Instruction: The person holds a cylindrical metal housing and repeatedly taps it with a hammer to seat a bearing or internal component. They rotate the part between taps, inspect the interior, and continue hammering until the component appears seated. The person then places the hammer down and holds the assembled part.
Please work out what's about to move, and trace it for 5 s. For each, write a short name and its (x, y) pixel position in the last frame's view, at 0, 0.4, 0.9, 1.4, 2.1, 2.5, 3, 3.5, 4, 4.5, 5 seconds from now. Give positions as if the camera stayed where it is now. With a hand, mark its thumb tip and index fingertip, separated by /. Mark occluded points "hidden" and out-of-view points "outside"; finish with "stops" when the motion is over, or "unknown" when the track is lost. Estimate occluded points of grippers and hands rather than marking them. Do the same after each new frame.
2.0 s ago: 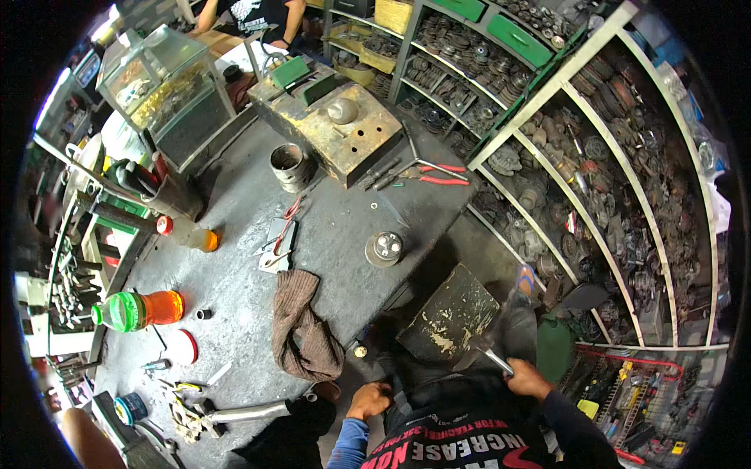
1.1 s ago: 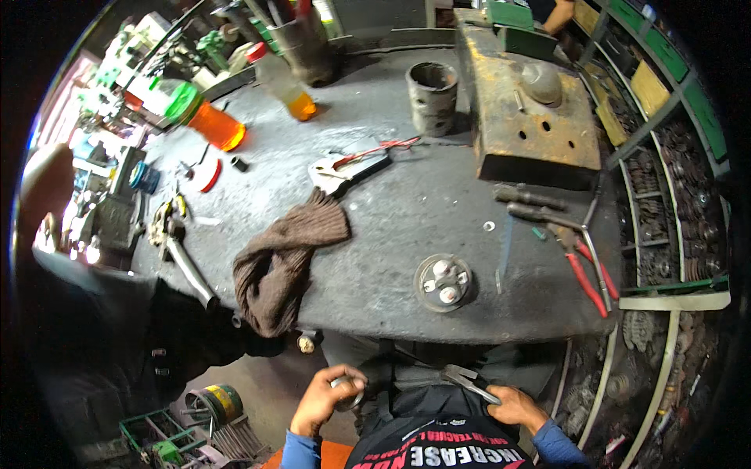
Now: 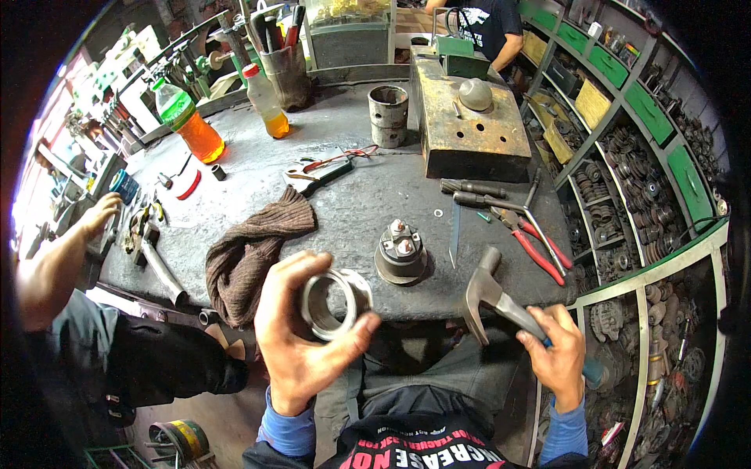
claw hammer with blue handle: (519, 314) (499, 273) (560, 304) (560, 304) (560, 304) (560, 304) (560, 304) (488, 262) (506, 274) stops
grooved metal sleeve: (336, 305) (405, 330) (481, 323) (485, 246) (400, 244) (399, 243) (395, 249) (395, 259) (364, 223) (336, 235) (385, 239)
starter solenoid with two terminals: (401, 251) (401, 251) (401, 251) (396, 253) (407, 254) (407, 252) (395, 250) (395, 258) (416, 244) (402, 245) (395, 245)
left hand: (369, 316)/(322, 263) (442, 361)/(381, 266) (428, 338)/(359, 248) (420, 275)/(413, 234) (411, 280)/(394, 214) (411, 290)/(392, 214) (431, 297)/(394, 193) (426, 276)/(406, 228) (383, 251)/(351, 182) (365, 257)/(340, 195) (440, 287)/(391, 202)
right hand: (521, 337)/(531, 311) (506, 294)/(516, 267) (462, 369)/(490, 283) (469, 284)/(496, 205) (403, 278)/(393, 204) (402, 279)/(393, 202) (409, 289)/(414, 203) (487, 284)/(489, 248) (470, 280)/(479, 248) (373, 278)/(396, 225) (384, 276)/(402, 230)

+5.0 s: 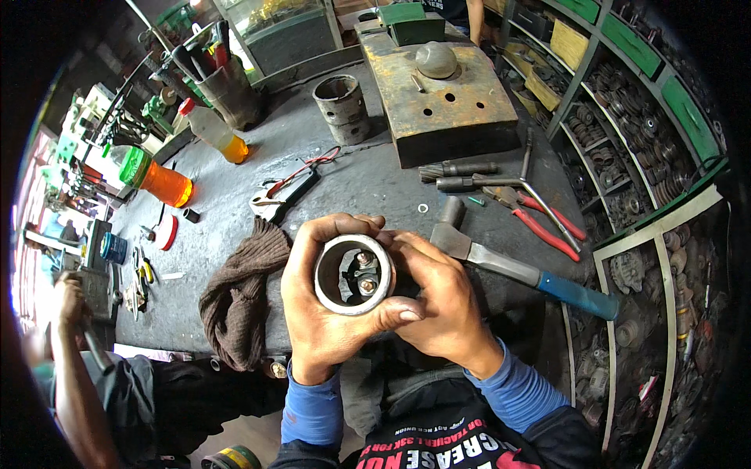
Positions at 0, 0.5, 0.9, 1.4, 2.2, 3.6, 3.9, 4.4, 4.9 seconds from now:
claw hammer with blue handle: (509, 266) (509, 266) (509, 266) (509, 266) (540, 241) (523, 272) (509, 281) (499, 274) (499, 274)
grooved metal sleeve: (354, 274) (364, 275) (363, 270) (365, 276) (383, 271) (266, 283) (308, 310) (293, 305) (309, 253)
starter solenoid with two terminals: (368, 276) (373, 275) (369, 275) (365, 277) (374, 279) (374, 279) (374, 279) (374, 279) (358, 292)
left hand: (428, 318)/(355, 224) (420, 328)/(361, 232) (422, 323)/(368, 228) (412, 293)/(374, 242) (413, 284)/(387, 241) (305, 303)/(267, 235) (354, 315)/(308, 275) (317, 312)/(297, 271) (262, 240)/(312, 220)
right hand: (369, 304)/(378, 248) (360, 321)/(408, 222) (367, 315)/(407, 225) (405, 319)/(416, 253) (513, 291)/(525, 239) (509, 291)/(515, 255) (508, 288)/(505, 245) (434, 316)/(423, 232) (363, 321)/(372, 258)

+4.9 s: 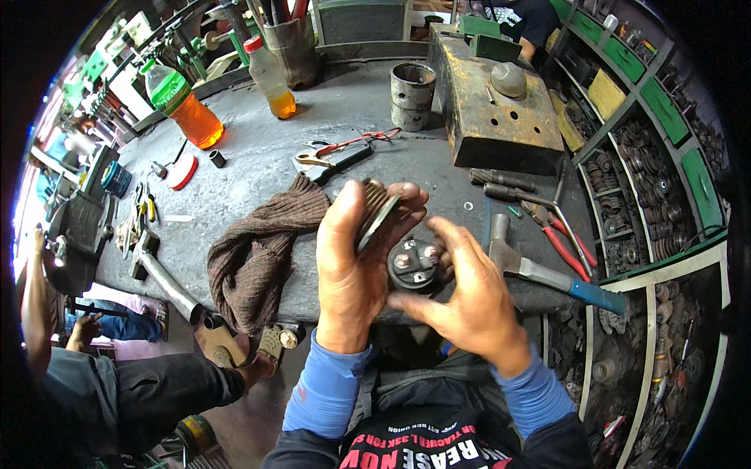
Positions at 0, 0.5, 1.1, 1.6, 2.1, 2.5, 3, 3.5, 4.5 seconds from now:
claw hammer with blue handle: (544, 276) (544, 276) (544, 276) (544, 276) (532, 269) (530, 271) (542, 263) (606, 207) (523, 276)
grooved metal sleeve: (373, 216) (374, 195) (377, 247) (405, 270) (409, 275) (410, 269) (412, 270) (419, 270) (320, 257)
left hand: (328, 189)/(381, 185) (349, 172)/(376, 165) (438, 288)/(383, 206) (454, 294)/(412, 234) (436, 291)/(417, 242) (435, 291)/(416, 243) (433, 296)/(419, 242) (438, 292)/(424, 241) (354, 261)/(315, 236)
right hand: (401, 299)/(427, 238) (408, 305)/(429, 243) (398, 311)/(426, 254) (451, 316)/(463, 258) (543, 294)/(534, 254) (530, 286)/(530, 251) (500, 309)/(513, 265) (642, 316)/(600, 266) (498, 288)/(496, 246)

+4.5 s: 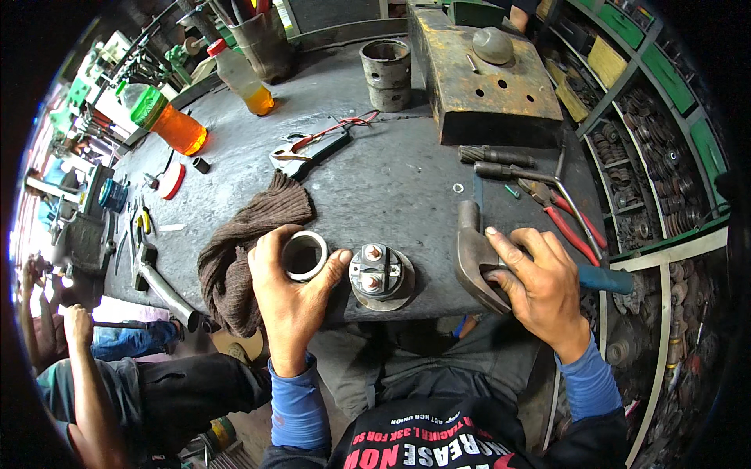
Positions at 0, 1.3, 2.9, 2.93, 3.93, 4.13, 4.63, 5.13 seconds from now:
claw hammer with blue handle: (522, 264) (534, 271) (534, 271) (534, 271) (524, 261) (546, 262) (530, 181) (628, 95)
grooved metal sleeve: (304, 256) (315, 258) (319, 254) (329, 258) (382, 262) (388, 267) (389, 268) (404, 269)
left hand: (340, 257)/(297, 235) (397, 301)/(368, 255) (355, 303)/(306, 191) (363, 308)/(315, 192) (436, 293)/(404, 232) (425, 285)/(402, 235) (426, 281)/(401, 232) (430, 283)/(409, 228)
right hand: (497, 277)/(490, 231) (396, 319)/(408, 238) (400, 313)/(393, 226) (402, 316)/(397, 228) (524, 281)/(528, 246) (532, 282)/(545, 231) (486, 242)/(504, 194) (608, 204)/(592, 176)

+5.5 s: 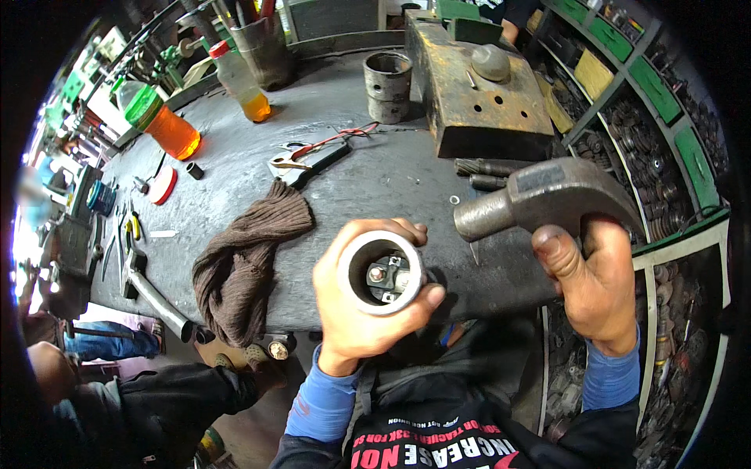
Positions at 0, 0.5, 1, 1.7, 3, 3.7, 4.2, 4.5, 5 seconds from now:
claw hammer with blue handle: (554, 199) (559, 252) (555, 259) (543, 257) (561, 266) (548, 276) (544, 280) (542, 286) (519, 272)
grooved metal sleeve: (381, 272) (351, 264) (384, 279) (385, 276) (302, 272) (343, 283) (378, 280) (387, 274) (388, 274)
left hand: (429, 296)/(402, 243) (402, 284)/(363, 223) (430, 292)/(402, 243) (419, 297)/(399, 252) (341, 311)/(317, 223) (403, 300)/(358, 235) (422, 305)/(403, 251) (420, 297)/(404, 251) (417, 299)/(404, 249)
right hand: (533, 245)/(533, 211) (540, 276)/(536, 246) (535, 283)/(529, 259) (520, 289)/(518, 252) (537, 291)/(541, 262) (527, 302)/(531, 272) (520, 311)/(524, 277) (508, 318)/(511, 281) (464, 312)/(474, 269)

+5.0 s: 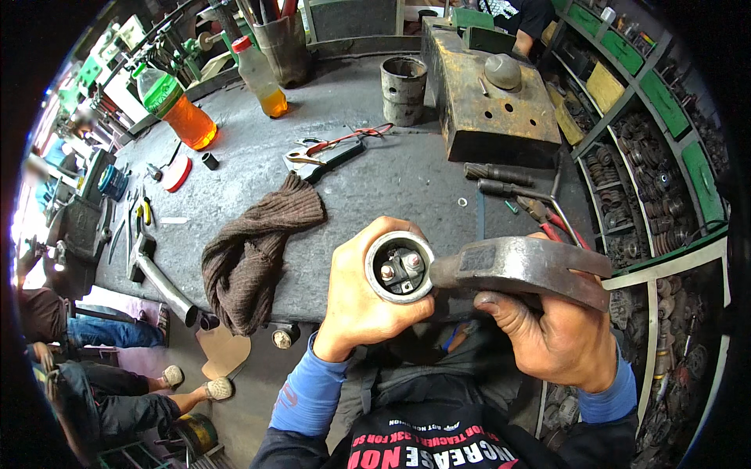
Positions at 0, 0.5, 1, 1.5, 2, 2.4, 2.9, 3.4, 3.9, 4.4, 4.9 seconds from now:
claw hammer with blue handle: (528, 267) (535, 267) (527, 308) (526, 301) (519, 302) (520, 270) (529, 275) stops
grooved metal sleeve: (400, 267) (394, 264) (332, 271) (365, 262) (306, 230) (318, 253) (308, 264) stops
starter solenoid with two terminals: (401, 269) (401, 269) (401, 269) (401, 269) (401, 269) (401, 269) (396, 278) (417, 339) (404, 284) (409, 276) (405, 283)
left hand: (427, 294)/(418, 245) (424, 289)/(414, 240) (380, 304)/(357, 235) (409, 309)/(399, 235) (330, 259)/(332, 193) (354, 263)/(306, 229) (430, 296)/(393, 244) (460, 392)/(395, 314) (442, 309)/(391, 249) (419, 297)/(402, 270) (428, 304)/(391, 242)
right hand: (473, 306)/(485, 264) (489, 296)/(501, 253) (501, 315)/(507, 267) (495, 311)/(510, 264) (498, 311)/(505, 260) (490, 285)/(467, 243) (463, 312)/(461, 245) (410, 363)/(438, 267) (448, 306)/(432, 258) (430, 284)/(431, 261) (433, 275)/(431, 256)

